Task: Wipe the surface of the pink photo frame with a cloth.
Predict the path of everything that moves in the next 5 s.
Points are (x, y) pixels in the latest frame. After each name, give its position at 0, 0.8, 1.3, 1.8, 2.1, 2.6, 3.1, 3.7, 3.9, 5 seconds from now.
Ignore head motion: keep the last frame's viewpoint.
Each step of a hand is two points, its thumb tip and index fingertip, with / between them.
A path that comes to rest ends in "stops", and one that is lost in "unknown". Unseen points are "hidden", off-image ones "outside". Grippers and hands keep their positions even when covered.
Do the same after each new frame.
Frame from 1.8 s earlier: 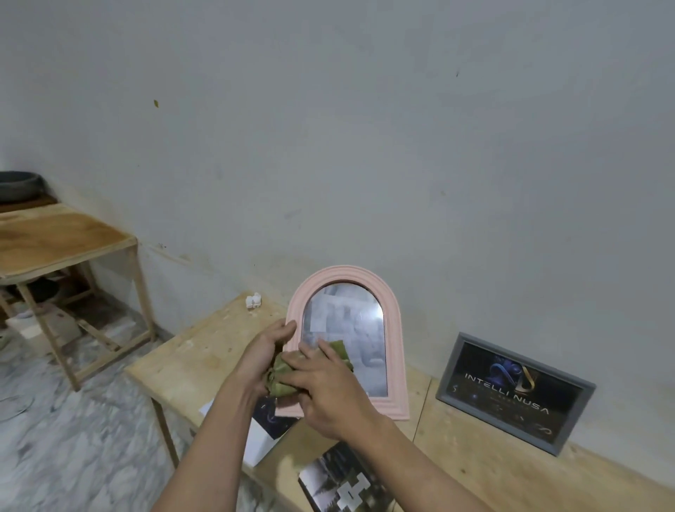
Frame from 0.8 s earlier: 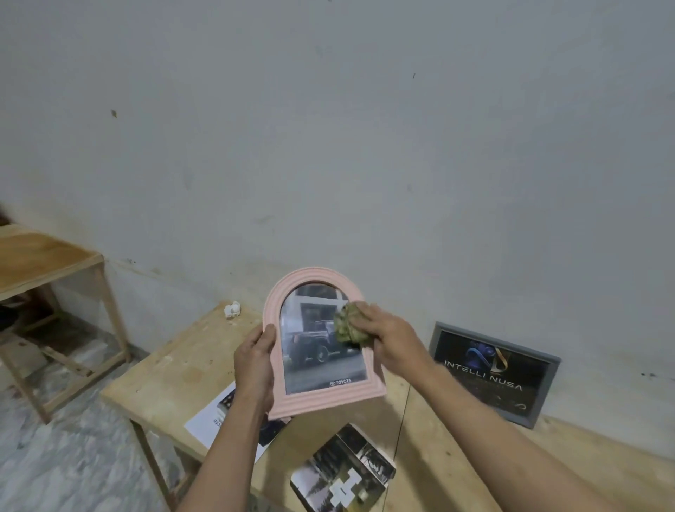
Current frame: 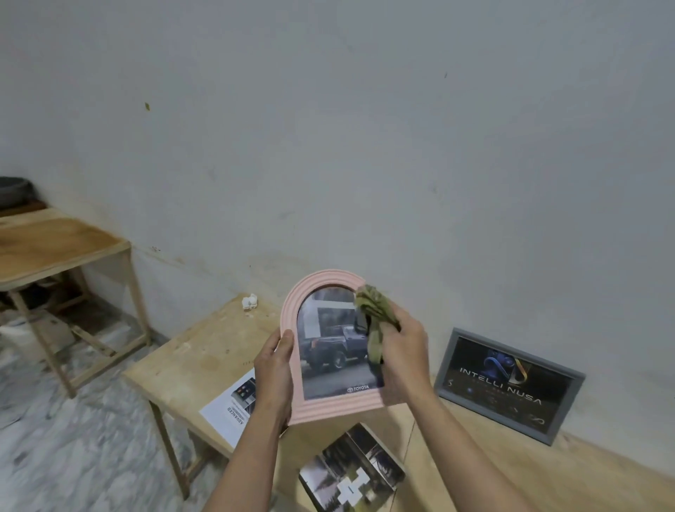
pink arched photo frame: (337, 346) (348, 335) (361, 331) (367, 323) (340, 331) (354, 354) (350, 360) (339, 366) (340, 365) (548, 410)
green cloth: (376, 315) (327, 396) (359, 334) (381, 290) (366, 369) (338, 403) (406, 347) (397, 369) stops
left hand: (288, 330)/(288, 321) (309, 313)/(322, 314) (324, 310)/(334, 310) (325, 304)/(338, 306) (300, 317)/(309, 315) (314, 335)/(320, 341) (322, 333)/(320, 339) (323, 341)/(322, 352) (323, 342)/(324, 351) (502, 391)/(506, 390)
right hand: (386, 323)/(376, 294) (345, 386)/(320, 384) (382, 344)/(356, 329) (405, 302)/(375, 284) (385, 376)/(364, 356) (357, 404)/(336, 386) (414, 345)/(406, 330) (399, 374)/(392, 362) (388, 366)/(391, 356) (609, 435)/(608, 430)

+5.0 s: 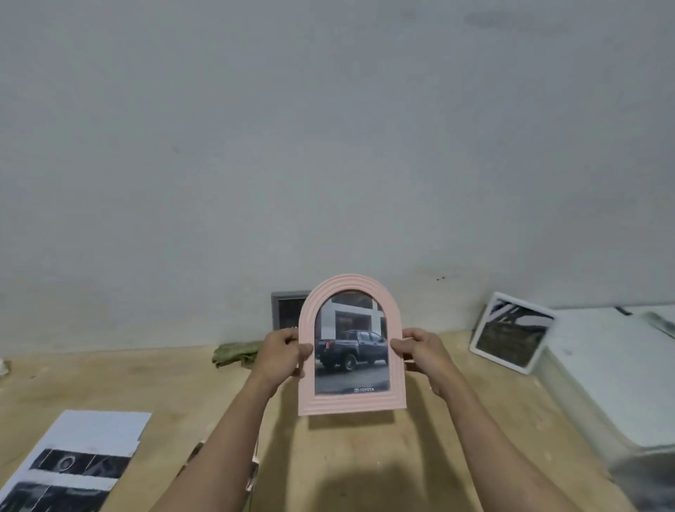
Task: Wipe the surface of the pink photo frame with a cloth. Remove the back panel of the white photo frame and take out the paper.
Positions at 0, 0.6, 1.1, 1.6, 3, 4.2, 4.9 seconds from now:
pink arched photo frame: (351, 345) (438, 312) (431, 313) stops
white photo frame: (513, 333) (513, 333) (513, 333) (513, 333) (487, 325) (358, 488) (358, 485)
left hand: (308, 351)/(311, 348) (409, 319)/(407, 320) (404, 318)/(402, 317) (405, 320)/(400, 319) (471, 301)/(481, 311) (309, 490)/(315, 484) (322, 465)/(315, 462)
right hand: (393, 346)/(392, 342) (470, 308)/(469, 315) (457, 316)/(458, 313) (454, 316)/(456, 307) (527, 333)/(526, 332) (416, 484)/(412, 490) outside/(411, 471)

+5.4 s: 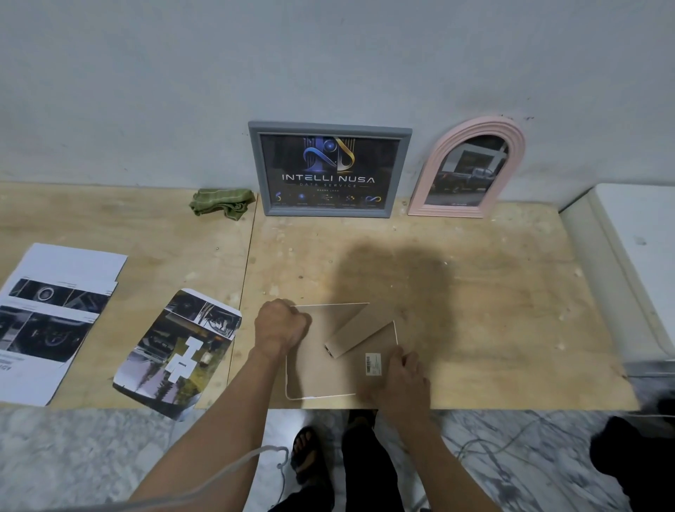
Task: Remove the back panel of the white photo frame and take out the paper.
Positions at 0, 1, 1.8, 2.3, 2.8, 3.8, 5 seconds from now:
brown back panel with stand: (344, 350) (344, 349) (389, 338) (458, 360) (480, 361) stops
white patterned paper insert: (315, 357) (315, 357) (315, 357) (315, 357) (315, 357) (344, 345) (92, 327)
left hand: (302, 320)/(299, 325) (297, 318)/(296, 323) (327, 315)/(335, 296) (428, 335)/(430, 327) (389, 318)/(393, 315) (302, 323)/(298, 325) (15, 391)/(24, 388)
right hand: (374, 386)/(400, 346) (368, 381)/(397, 347) (458, 357)/(452, 341) (550, 374)/(541, 356) (484, 347)/(481, 344) (394, 360)/(392, 337) (116, 293)/(110, 293)

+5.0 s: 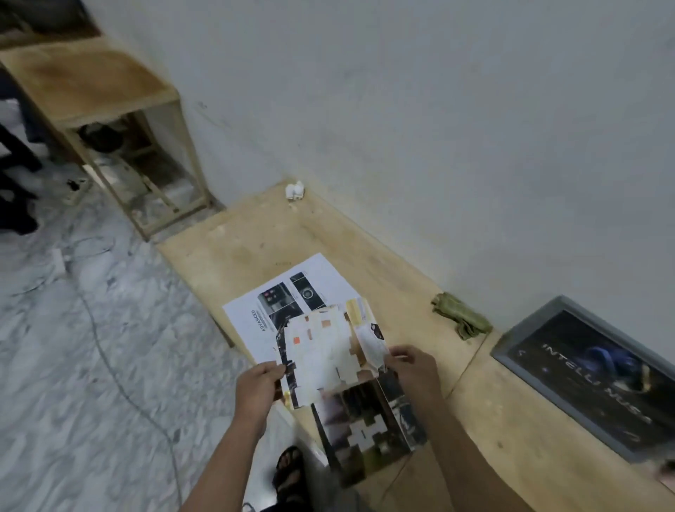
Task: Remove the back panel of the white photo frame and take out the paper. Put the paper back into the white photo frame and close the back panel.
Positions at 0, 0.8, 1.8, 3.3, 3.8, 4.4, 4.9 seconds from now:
white patterned paper insert: (331, 352) (293, 318) stops
dark car brochure cutout: (369, 428) (369, 428) (369, 431) outside outside outside outside
left hand: (283, 371)/(288, 373) (255, 348)/(265, 356) (333, 474)/(334, 488) outside outside/(489, 509) outside outside
right hand: (386, 360)/(385, 359) (363, 330)/(360, 325) (431, 460)/(433, 460) outside outside outside outside

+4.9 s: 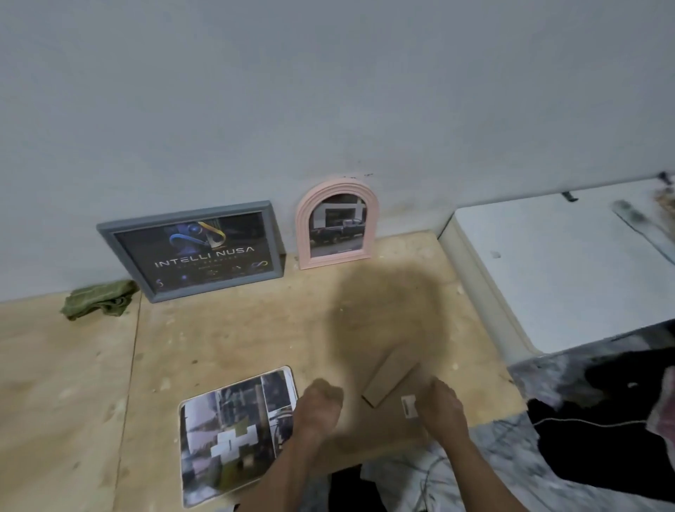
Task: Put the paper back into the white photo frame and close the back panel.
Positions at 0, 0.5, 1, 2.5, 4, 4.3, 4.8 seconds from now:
white photo frame: (239, 436) (239, 436) (239, 436) (235, 425) (186, 415) (199, 441) (207, 475)
brown back panel with stand: (378, 396) (327, 395) (235, 437) (231, 427) (180, 421) (193, 450) (201, 488)
left hand: (338, 394)/(333, 402) (263, 411)/(267, 412) (175, 461)/(174, 464) (168, 434)/(179, 448) (128, 470)/(142, 449) (123, 463)/(140, 454) (109, 465)/(129, 460)
right hand: (423, 403)/(429, 387) (383, 394)/(379, 397) (297, 416)/(289, 417) (278, 404)/(274, 417) (225, 432)/(236, 422) (254, 416)/(256, 428) (257, 397)/(266, 408)

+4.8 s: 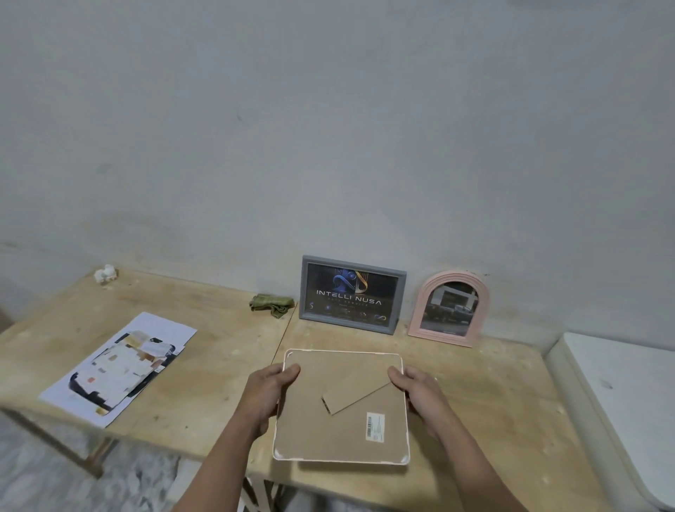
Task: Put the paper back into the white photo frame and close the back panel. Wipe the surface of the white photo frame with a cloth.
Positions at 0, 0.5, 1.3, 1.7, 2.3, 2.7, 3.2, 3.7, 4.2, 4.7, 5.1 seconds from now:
green cloth: (272, 305) (272, 305) (272, 305) (272, 305) (272, 305) (261, 294) (235, 246) (207, 333) (156, 280) (130, 231) (97, 327)
white photo frame: (342, 406) (339, 374) (243, 324) (204, 325) (226, 311) (215, 299) (208, 298) (177, 300) (166, 286) (162, 290) (105, 274)
brown back panel with stand: (342, 406) (338, 379) hidden hidden hidden hidden hidden hidden hidden hidden hidden
dark car brochure cutout: hidden hidden (241, 324) (202, 324) (224, 309) (214, 296) (207, 296) (175, 299) (160, 287) (155, 293) (100, 272)
left hand: (299, 368)/(305, 373) (305, 336)/(310, 366) (205, 337)/(212, 325) (171, 309)/(184, 311) (200, 300)/(205, 311) (193, 288)/(193, 297) (182, 285)/(188, 293) (143, 287)/(154, 293) (123, 267)/(133, 270) (117, 270)/(128, 256) (52, 256)/(64, 243)
right hand: (387, 369)/(387, 384) (361, 380)/(351, 361) (279, 307)/(276, 331) (237, 311)/(237, 332) (252, 291)/(250, 308) (256, 298)/(263, 286) (246, 246)/(239, 240) (223, 328)/(201, 321) (175, 293)/(146, 269) (152, 242)/(127, 214) (127, 323)/(84, 319)

